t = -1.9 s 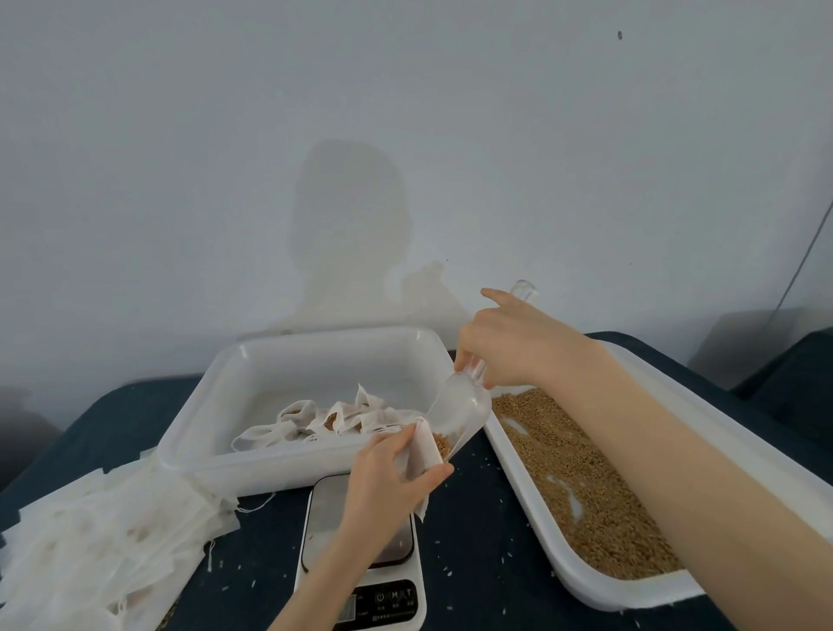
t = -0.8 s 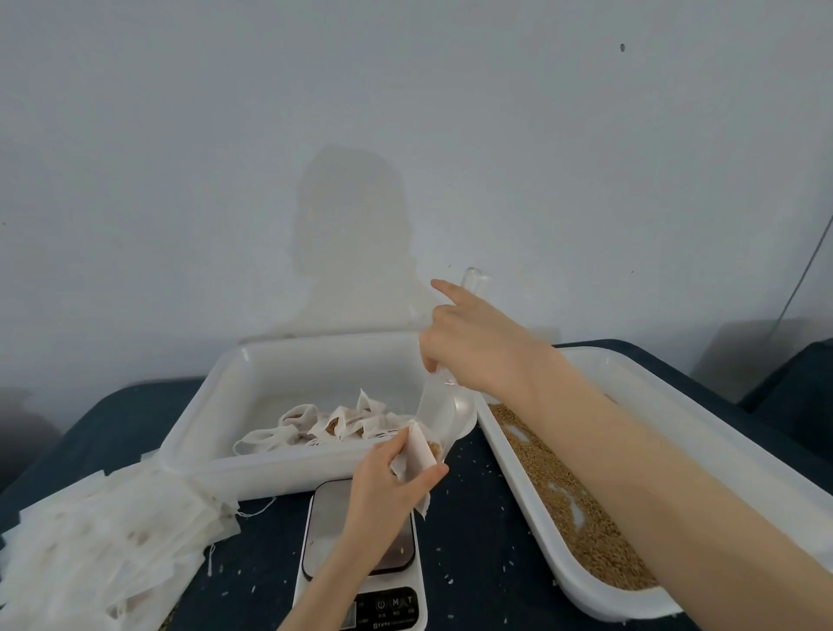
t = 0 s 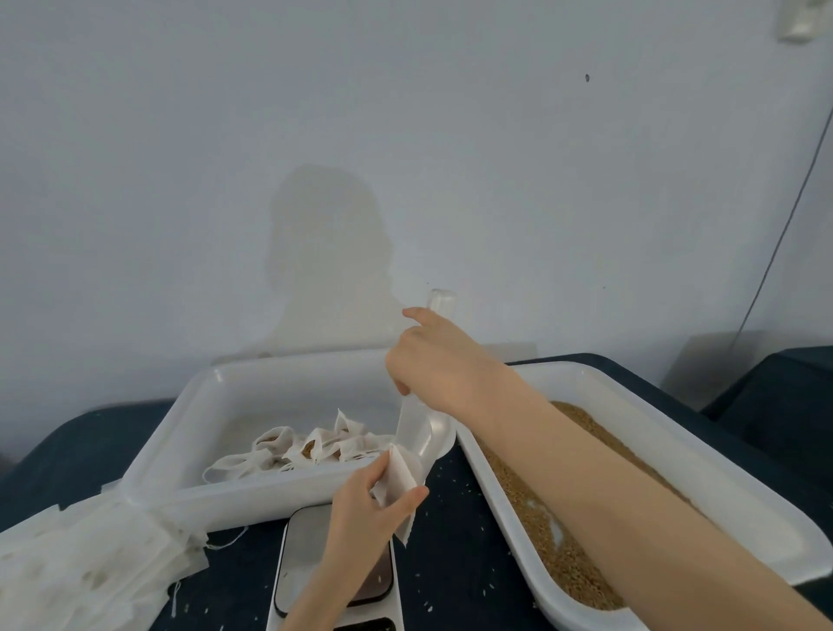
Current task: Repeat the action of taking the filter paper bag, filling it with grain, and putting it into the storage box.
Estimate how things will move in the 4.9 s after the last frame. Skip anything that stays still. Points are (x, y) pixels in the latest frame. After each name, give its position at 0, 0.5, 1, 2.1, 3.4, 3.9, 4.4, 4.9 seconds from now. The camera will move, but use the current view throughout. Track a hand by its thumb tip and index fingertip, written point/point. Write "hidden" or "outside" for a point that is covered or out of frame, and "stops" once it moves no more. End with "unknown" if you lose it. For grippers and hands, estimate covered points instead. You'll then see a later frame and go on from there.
clear plastic scoop: (427, 414) (440, 429) (510, 445) (535, 495) stops
white filter paper bag: (402, 487) (369, 485) (354, 508) (313, 537) (329, 544) (329, 544) (331, 514) (293, 434)
left hand: (424, 488)/(398, 450) (393, 490)/(375, 446) (358, 497)/(361, 499) (310, 537)/(319, 526) (232, 549)/(246, 536) (289, 568)/(308, 528) (317, 470)/(320, 482) (275, 429)/(284, 432)
right hand: (424, 357)/(404, 370) (454, 431)/(431, 408) (522, 467)/(509, 427) (325, 540)/(319, 528) (390, 547)/(374, 542) (373, 551)/(356, 547) (374, 557)/(353, 554) (384, 585)/(368, 581)

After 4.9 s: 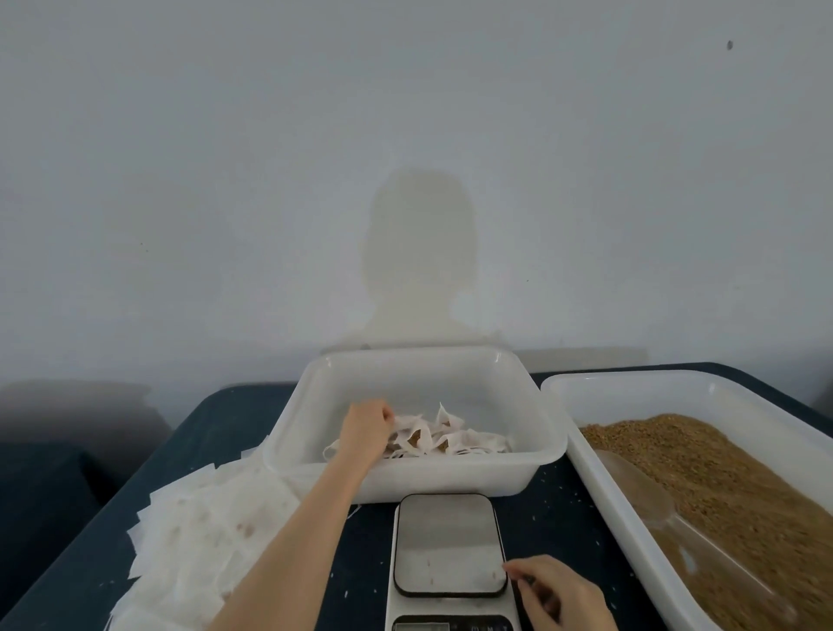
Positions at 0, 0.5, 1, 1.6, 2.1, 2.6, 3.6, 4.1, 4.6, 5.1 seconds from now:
white filter paper bag: hidden hidden (230, 522) (272, 479) (426, 482) (465, 504) (449, 505) (462, 513) (468, 517) (543, 483)
left hand: (385, 418)/(392, 421) (343, 444)/(350, 447) (256, 537)/(267, 524) (264, 495)/(270, 488) (423, 491)/(431, 468) (471, 556)/(447, 448) (463, 523)/(446, 478) (469, 538)/(454, 500) (486, 542)/(466, 513) (550, 498)/(535, 455)
right hand: (501, 585)/(488, 577) (497, 571)/(480, 564) (446, 607)/(421, 602) (432, 572)/(411, 570) (434, 462)/(416, 482) (452, 478)/(458, 503) (452, 506)/(431, 498) (468, 521)/(479, 540) (483, 513)/(478, 519) (674, 501)/(684, 512)

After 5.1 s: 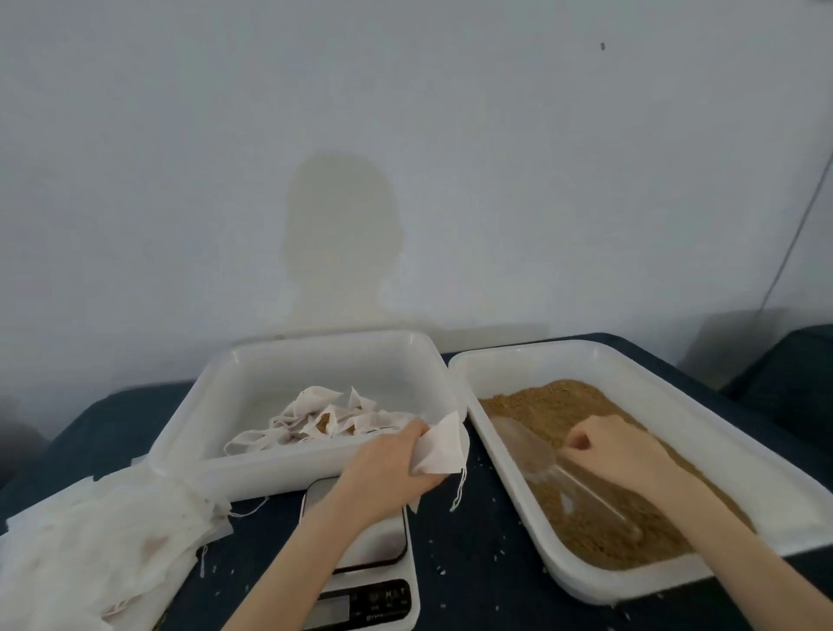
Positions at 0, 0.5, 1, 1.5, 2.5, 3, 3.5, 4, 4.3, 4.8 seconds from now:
clear plastic scoop: (551, 466) (557, 467) (586, 442) (556, 419) (465, 452) (446, 466) (441, 475) (420, 413) (403, 394) (461, 432)
white filter paper bag: (439, 451) (486, 444) (477, 444) (454, 446) (341, 459) (350, 478) (357, 492) (351, 476) (366, 470) (369, 470)
left hand: (446, 465)/(435, 427) (493, 458)/(481, 434) (486, 456)/(472, 435) (469, 461)/(457, 435) (357, 483)/(348, 438) (369, 502)/(367, 442) (387, 515)/(375, 446) (385, 484)/(375, 449) (395, 473)/(384, 444) (397, 475)/(387, 448)
right hand: (554, 453)/(562, 462) (580, 489)/(592, 492) (594, 440)/(617, 457) (566, 426)/(573, 437) (502, 461)/(479, 452) (484, 472)/(449, 457) (479, 478)/(446, 468) (424, 406)/(417, 370) (411, 372)/(392, 335) (489, 435)/(483, 409)

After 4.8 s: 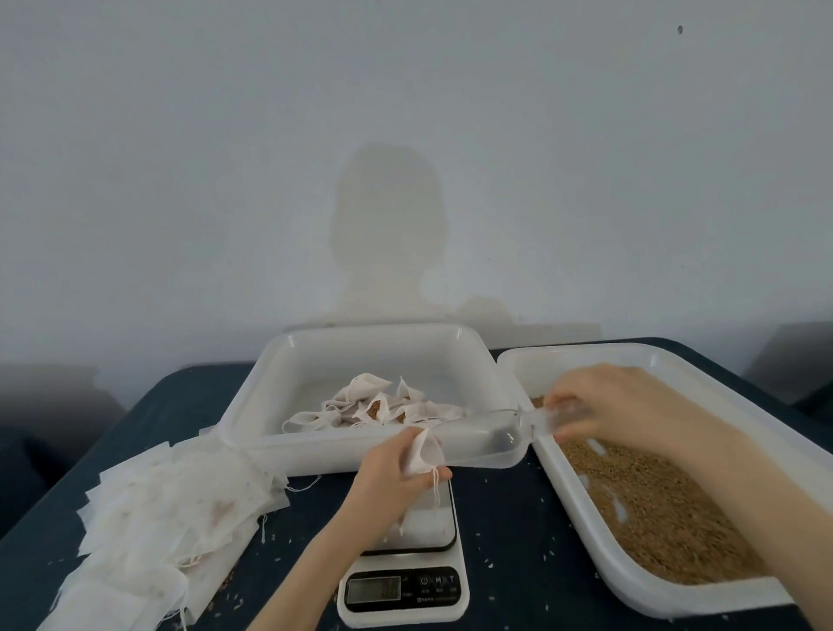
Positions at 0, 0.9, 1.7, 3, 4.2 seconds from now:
clear plastic scoop: (514, 429) (722, 480) (651, 433) (510, 419) (633, 447)
white filter paper bag: (422, 459) (510, 437) (487, 447) (446, 465) (438, 453)
left hand: (448, 467)/(439, 439) (532, 452)/(536, 430) (508, 467)/(514, 439) (483, 479)/(463, 438) (453, 425)/(453, 438)
right hand: (545, 434)/(538, 408) (751, 491)/(774, 498) (669, 456)/(663, 445) (525, 396)/(504, 375) (631, 455)/(659, 472)

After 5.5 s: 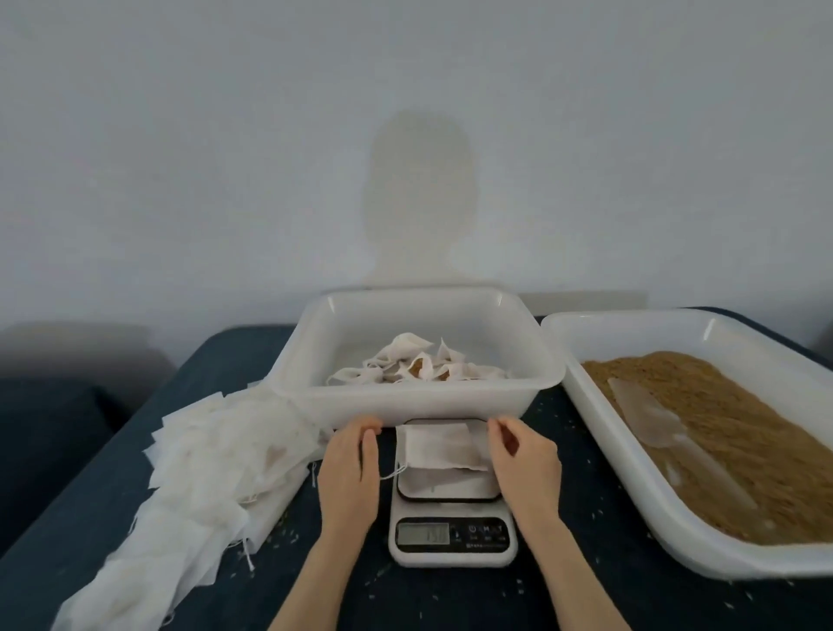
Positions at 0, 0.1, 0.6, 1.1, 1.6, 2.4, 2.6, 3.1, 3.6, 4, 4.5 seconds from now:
clear plastic scoop: (677, 437) (677, 437) (677, 437) (677, 437) (677, 437) (677, 437) (677, 437) (687, 421) (635, 386) (664, 368) (594, 372)
white filter paper bag: (444, 446) (444, 446) (444, 446) (409, 437) (433, 438) (490, 407) (484, 406) (483, 407) (476, 403) (477, 398) (461, 400)
left hand: (365, 432)/(381, 431) (363, 431)/(382, 434) (364, 435)/(379, 438) (352, 431)/(371, 436) (433, 463)/(393, 400) (525, 453)/(514, 413) (516, 447)/(508, 410) (510, 448)/(506, 418) (505, 442)/(499, 422) (505, 435)/(490, 401) (493, 426)/(476, 392)
right hand: (488, 423)/(486, 444) (500, 422)/(493, 431) (490, 430)/(488, 447) (392, 419)/(425, 428) (431, 409)/(448, 426) (519, 343)/(542, 389) (636, 364)/(661, 393) (716, 436)/(724, 443) (647, 402)/(654, 406) (698, 401)/(688, 396) (643, 399)/(620, 377)

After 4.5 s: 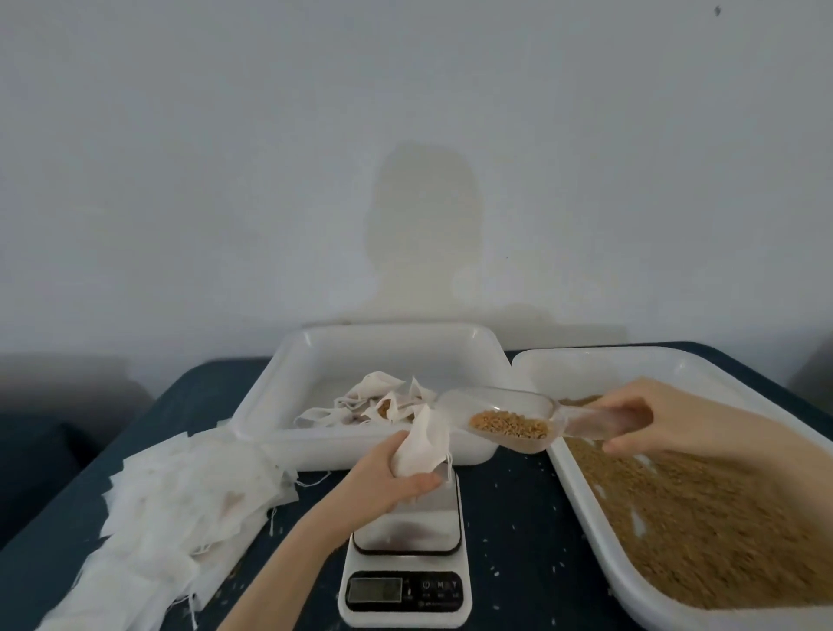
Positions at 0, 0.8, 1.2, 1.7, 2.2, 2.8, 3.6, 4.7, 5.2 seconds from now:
clear plastic scoop: (544, 422) (517, 440) (515, 441) (500, 436) (484, 409) (479, 389) (475, 373) (598, 409) (632, 479)
white filter paper bag: (422, 445) (411, 450) (411, 451) (415, 465) (419, 456) (432, 453) (434, 449) (434, 451) (412, 491)
left hand: (446, 475)/(435, 438) (432, 470)/(422, 438) (433, 470)/(419, 412) (433, 469)/(417, 418) (439, 463)/(418, 408) (458, 456)/(439, 416) (462, 452)/(445, 440) (442, 428)/(441, 432) (411, 489)/(418, 484)
right hand: (594, 450)/(571, 427) (570, 452)/(535, 443) (568, 451)/(534, 443) (564, 436)/(524, 441) (516, 414)/(523, 380) (493, 364)/(485, 325) (479, 345)/(463, 311) (618, 428)/(621, 426) (624, 474)/(664, 493)

